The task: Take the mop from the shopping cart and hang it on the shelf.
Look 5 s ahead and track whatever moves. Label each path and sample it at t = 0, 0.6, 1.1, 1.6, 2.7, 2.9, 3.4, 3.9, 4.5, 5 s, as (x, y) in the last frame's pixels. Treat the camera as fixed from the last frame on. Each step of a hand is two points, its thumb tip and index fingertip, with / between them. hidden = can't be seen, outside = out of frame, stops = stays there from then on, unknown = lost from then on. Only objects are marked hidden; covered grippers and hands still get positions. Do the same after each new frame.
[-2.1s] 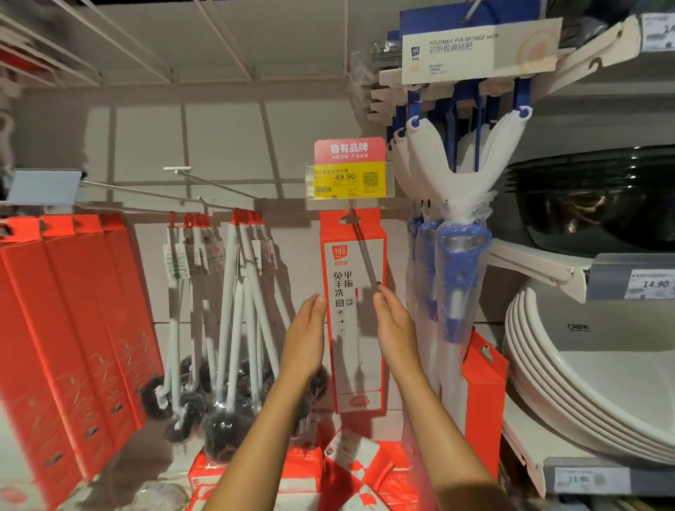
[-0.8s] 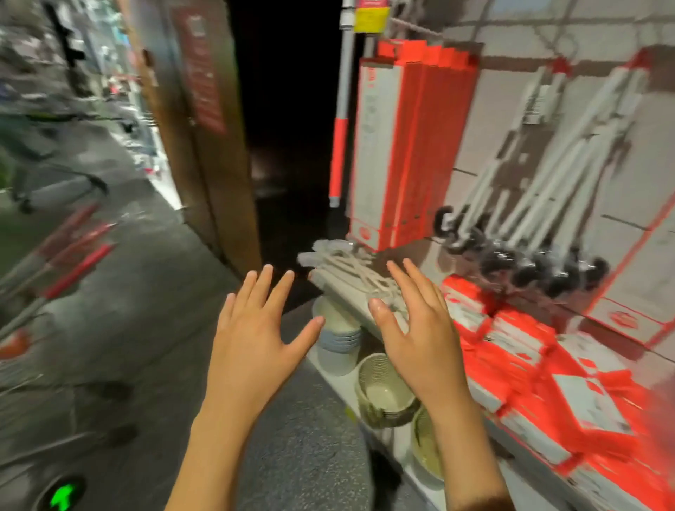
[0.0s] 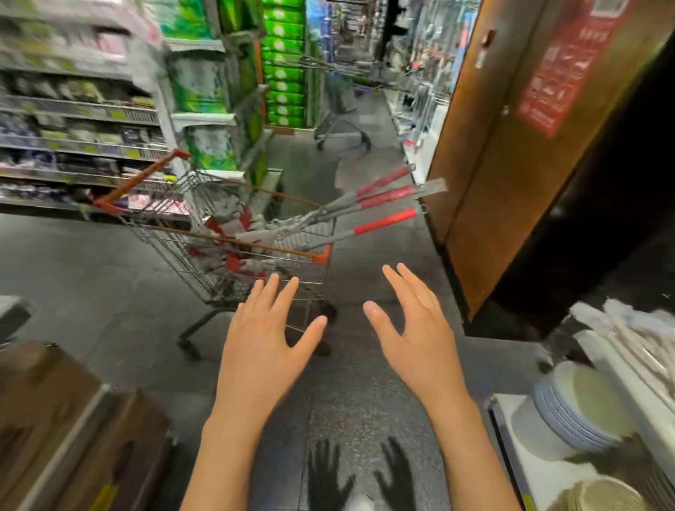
sponge mop with narrow white neck and red grip: (301, 249) (301, 249) (301, 249) (301, 249) (299, 242) (298, 236) (302, 223) (312, 197) (310, 161) (300, 139)
left hand: (322, 316)/(295, 271) (282, 191)/(264, 186) (262, 176)/(258, 181) (274, 195)/(278, 198) (283, 240)/(292, 248) (286, 237)/(294, 241) (295, 226)/(298, 229) (294, 198)/(303, 205) (289, 155)/(291, 163) (282, 127)/(284, 133)
right hand: (370, 304)/(382, 262) (304, 179)/(311, 169) (276, 170)/(285, 161) (292, 193)/(301, 189) (300, 241)/(304, 243) (300, 233)/(307, 234) (303, 220)/(313, 221) (312, 196)/(319, 199) (310, 158)/(317, 169) (307, 140)/(310, 152)

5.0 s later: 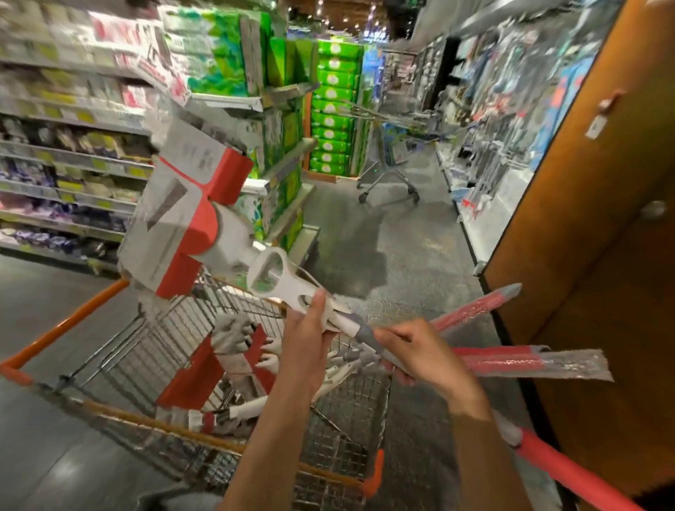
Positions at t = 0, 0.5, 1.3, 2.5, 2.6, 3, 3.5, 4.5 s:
sponge mop with narrow white neck and red grip: (356, 330) (424, 375) hidden hidden hidden hidden hidden hidden
left hand: (322, 292)/(325, 292) (403, 304)/(402, 296) unknown
right hand: (372, 328)/(375, 354) (439, 391)/(436, 429) unknown

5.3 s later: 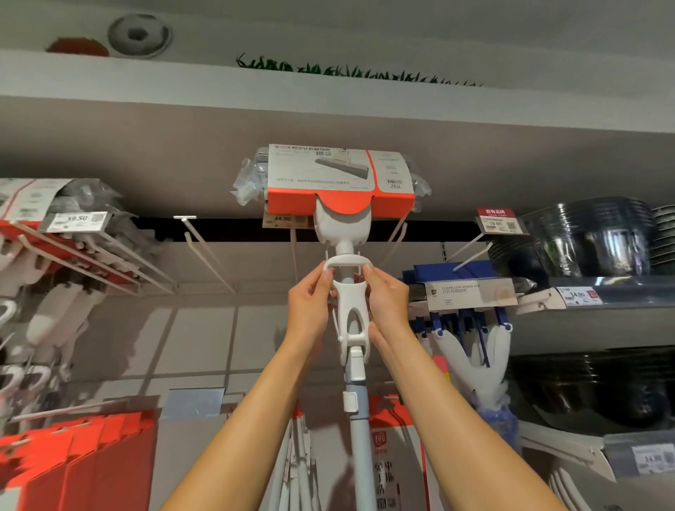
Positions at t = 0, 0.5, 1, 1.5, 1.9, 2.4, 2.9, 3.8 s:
sponge mop with narrow white neck and red grip: (356, 371) (362, 356) (356, 351) (350, 358) (341, 362) (329, 368) (332, 367) (326, 373)
left hand: (330, 272)/(345, 259) (332, 262)/(347, 251) (334, 265)/(350, 256) (328, 281)/(343, 275) (321, 290)/(332, 301) (313, 310)/(325, 311) (319, 325)/(340, 335) (323, 408)/(337, 414)
right hand: (362, 271)/(353, 272) (363, 258)/(355, 260) (362, 265)/(355, 266) (357, 279)/(351, 278) (349, 287)/(343, 287) (338, 298)/(333, 298) (347, 320)/(337, 325) (328, 366)/(323, 372)

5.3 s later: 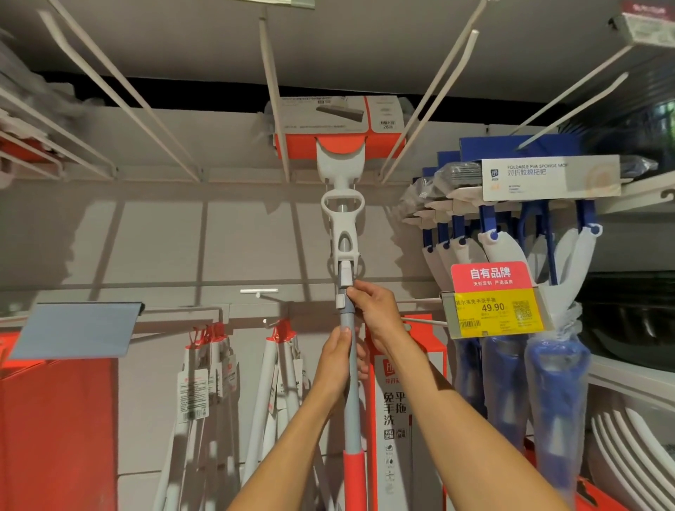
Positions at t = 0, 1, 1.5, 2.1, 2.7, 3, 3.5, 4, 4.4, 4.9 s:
sponge mop with narrow white neck and red grip: (346, 284) (346, 301) (343, 302) (343, 296) (342, 304) (341, 304) (342, 306) (344, 307) (350, 313) (367, 333)
left hand: (347, 327)/(361, 337) (349, 428)/(364, 450) (345, 424)/(357, 447) (346, 412)/(357, 436) (339, 420)/(359, 435) (347, 452)/(362, 468) (348, 488)/(362, 483) (350, 486)/(365, 500) (340, 484)/(367, 486) outside
right hand: (347, 292)/(342, 285) (345, 364)/(345, 377) (343, 360)/(341, 377) (346, 359)/(348, 383) (348, 381)/(345, 401) (352, 410)/(350, 396) (352, 469)/(343, 474) (359, 466)/(351, 486) (367, 481)/(353, 482) outside

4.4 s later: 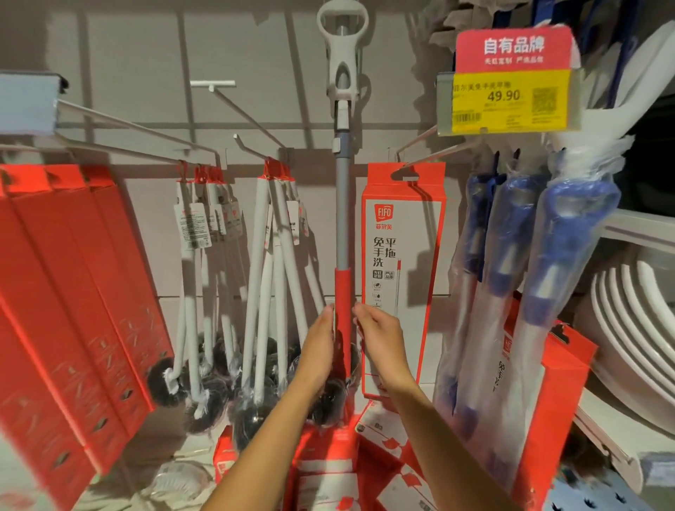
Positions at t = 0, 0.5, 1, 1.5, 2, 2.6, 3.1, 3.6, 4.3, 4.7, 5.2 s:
left hand: (329, 306)/(353, 309) (268, 382)/(243, 343) unknown
right hand: (354, 306)/(343, 308) (305, 361)/(309, 328) unknown

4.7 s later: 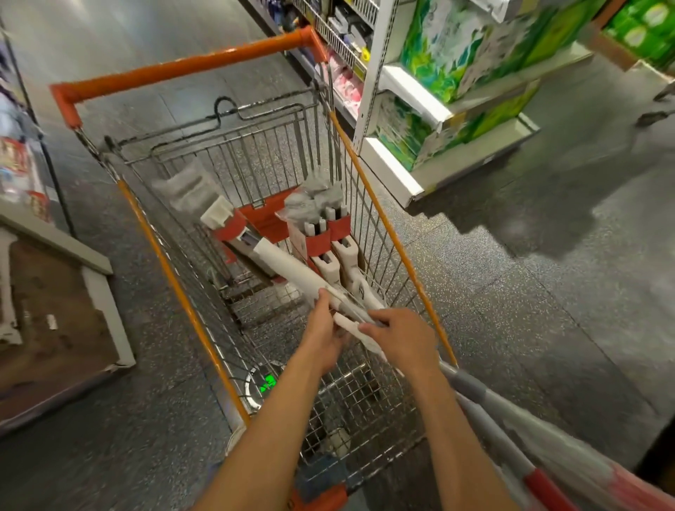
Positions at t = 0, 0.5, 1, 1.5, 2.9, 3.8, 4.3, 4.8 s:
sponge mop with Y-shaped white neck and wrapped red grip: (438, 371) (502, 380) outside outside hidden hidden hidden hidden
left hand: (325, 291)/(347, 299) (349, 244)/(371, 266) (352, 218)/(385, 263) outside unknown
right hand: (357, 322)/(364, 317) (373, 313)/(401, 308) (386, 366)/(443, 414) unknown

